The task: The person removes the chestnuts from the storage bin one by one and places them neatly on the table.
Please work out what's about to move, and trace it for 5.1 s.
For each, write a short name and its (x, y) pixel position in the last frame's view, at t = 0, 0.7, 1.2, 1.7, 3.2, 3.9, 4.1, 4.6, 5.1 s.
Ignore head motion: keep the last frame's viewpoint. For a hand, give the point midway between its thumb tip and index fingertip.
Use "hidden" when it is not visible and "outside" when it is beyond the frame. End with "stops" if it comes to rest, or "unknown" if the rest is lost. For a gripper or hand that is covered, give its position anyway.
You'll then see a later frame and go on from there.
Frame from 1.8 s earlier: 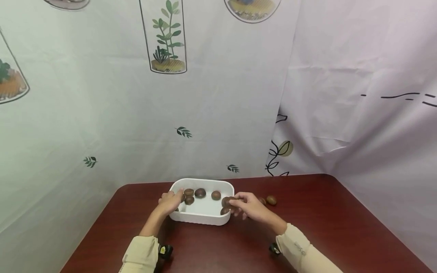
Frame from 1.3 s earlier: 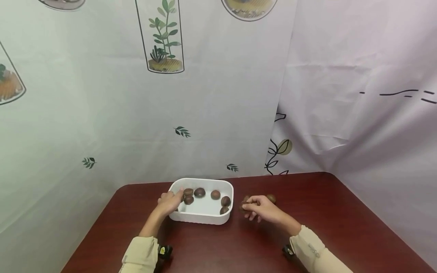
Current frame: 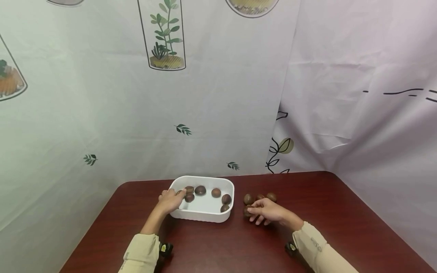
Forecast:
brown chestnut: (249, 212) (248, 214) (248, 214) (248, 215) (252, 221) stops
right hand: (246, 214) (245, 215) (245, 215) (245, 216) (251, 223) (237, 200) (214, 199) (182, 204) unknown

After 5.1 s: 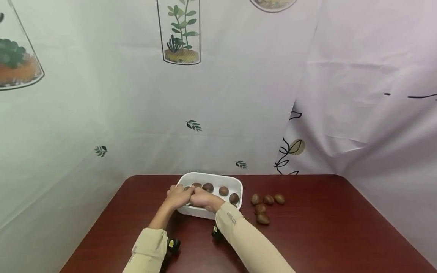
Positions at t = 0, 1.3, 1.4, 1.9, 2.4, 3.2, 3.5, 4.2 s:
brown chestnut: hidden hidden hidden hidden (195, 198) (253, 202) (267, 205) (272, 210)

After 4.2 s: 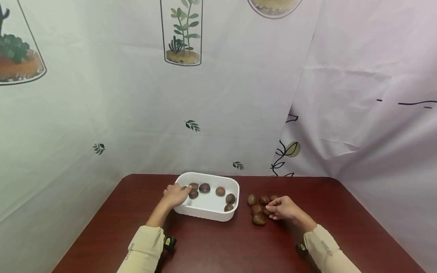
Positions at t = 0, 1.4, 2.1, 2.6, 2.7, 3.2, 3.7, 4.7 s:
brown chestnut: (229, 208) (229, 208) (229, 208) (229, 208) (229, 208) hidden hidden (213, 201)
right hand: (265, 212) (235, 192) (217, 192) (213, 202) (213, 203) (206, 212) (203, 212) (208, 201)

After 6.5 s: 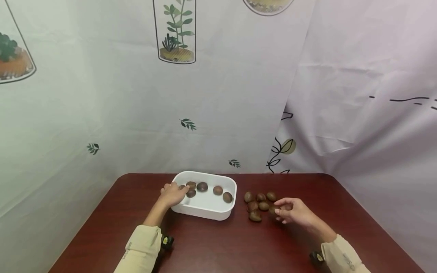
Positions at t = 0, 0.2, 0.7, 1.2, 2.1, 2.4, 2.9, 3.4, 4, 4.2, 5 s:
right hand: (273, 211) (275, 210) (277, 209) (279, 211) (263, 207) (250, 207) (223, 200) (206, 198) (204, 195) (204, 195) (204, 189)

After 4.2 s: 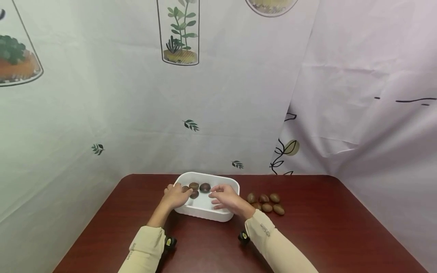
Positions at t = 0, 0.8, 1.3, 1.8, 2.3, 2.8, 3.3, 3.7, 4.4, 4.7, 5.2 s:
brown chestnut: hidden hidden hidden hidden (212, 199) (215, 193) (243, 197) (265, 207) (272, 217) (271, 217) (267, 216)
right hand: (207, 196) (207, 190) (211, 186) (209, 192) (201, 200) (207, 192) (238, 199) (260, 206) (268, 216) stops

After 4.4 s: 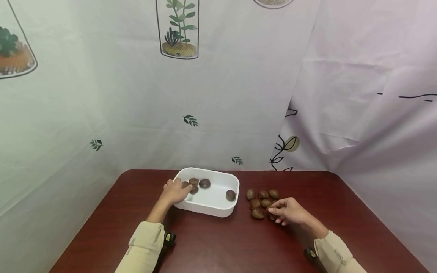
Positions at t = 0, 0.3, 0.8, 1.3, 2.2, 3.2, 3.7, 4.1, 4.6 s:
right hand: (267, 213) (266, 214) (267, 213) (255, 199) (209, 196) (205, 192) (203, 191) stops

